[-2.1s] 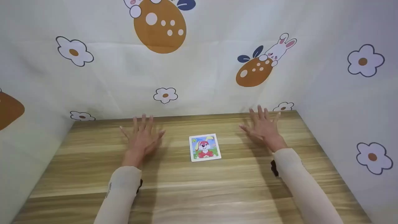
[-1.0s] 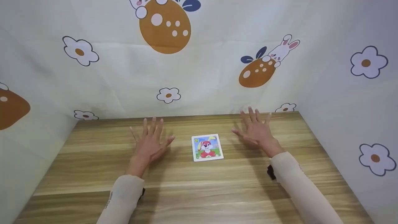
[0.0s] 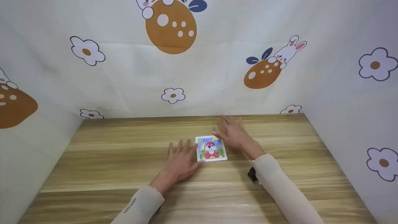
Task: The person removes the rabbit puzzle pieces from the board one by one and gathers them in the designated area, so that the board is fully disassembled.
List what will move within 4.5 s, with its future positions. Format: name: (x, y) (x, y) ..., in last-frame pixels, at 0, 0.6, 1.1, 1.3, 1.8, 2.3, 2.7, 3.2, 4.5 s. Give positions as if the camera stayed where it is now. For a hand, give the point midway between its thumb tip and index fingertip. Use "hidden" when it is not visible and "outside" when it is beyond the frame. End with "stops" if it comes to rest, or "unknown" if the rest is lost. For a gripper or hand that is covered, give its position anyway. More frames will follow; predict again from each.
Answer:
green and blue corner puzzle piece: (202, 142) (202, 142) (202, 142) (202, 142) (201, 141) (201, 141) (201, 140) (201, 141) (229, 141)
left hand: (198, 155) (215, 161) (220, 157) (219, 155) (216, 156) stops
right hand: (213, 128) (205, 135) (204, 138) (203, 139) (201, 139) (201, 138) (201, 138) (200, 139) (229, 138)

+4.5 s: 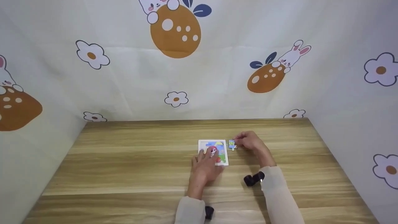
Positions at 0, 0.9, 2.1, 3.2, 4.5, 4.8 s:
blue puzzle piece with red rabbit forehead: (212, 145) (212, 145) (212, 145) (213, 146) (214, 145) (220, 142)
left hand: (218, 160) (218, 159) (226, 165) stops
right hand: (232, 142) (233, 144) (215, 138) (207, 145) (210, 142) (217, 138)

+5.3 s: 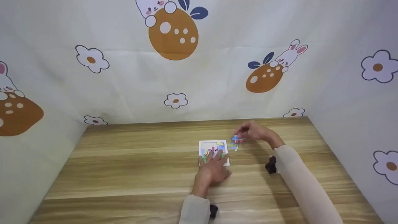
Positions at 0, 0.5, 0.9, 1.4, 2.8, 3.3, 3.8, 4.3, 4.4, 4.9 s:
blue puzzle piece with red rabbit forehead: (237, 141) (244, 145) (243, 146) (243, 146) hidden hidden hidden (243, 145) stops
blue corner puzzle piece with yellow ear: (221, 146) (221, 146) (221, 146) (221, 146) (220, 147) (220, 147) (220, 146) (227, 139) (232, 139) (249, 139)
right hand: (234, 137) (241, 144) (242, 145) (239, 144) (217, 149) (218, 149) (217, 145) (225, 136) (229, 136) (246, 135)

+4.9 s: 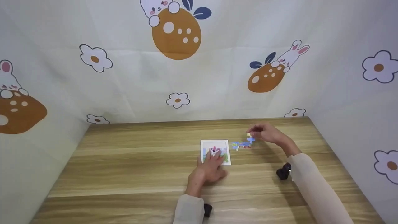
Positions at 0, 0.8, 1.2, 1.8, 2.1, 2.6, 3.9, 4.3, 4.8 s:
blue corner puzzle piece with yellow ear: (251, 138) (258, 144) stops
right hand: (247, 135) (254, 142) (253, 144) (249, 141) (238, 140) (221, 142) (208, 151) stops

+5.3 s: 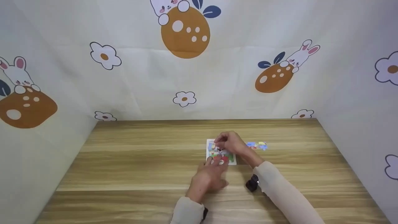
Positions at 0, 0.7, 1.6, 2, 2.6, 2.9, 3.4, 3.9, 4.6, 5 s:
blue edge puzzle piece with drooping yellow ear: (213, 146) (240, 145) (244, 154) stops
right hand: (214, 146) (239, 143) (243, 154) (244, 157) (243, 155) (239, 152) (226, 145) (219, 148) stops

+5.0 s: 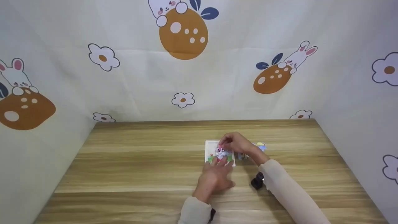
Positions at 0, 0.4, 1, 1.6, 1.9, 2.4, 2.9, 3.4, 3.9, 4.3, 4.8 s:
rabbit face puzzle piece: (221, 152) (227, 149) (245, 152) (254, 155) (253, 155) (252, 156) (251, 159) stops
right hand: (219, 148) (226, 144) (244, 148) (252, 151) (252, 155) (251, 155) (237, 151) (229, 152) (227, 153) (227, 153) (228, 149)

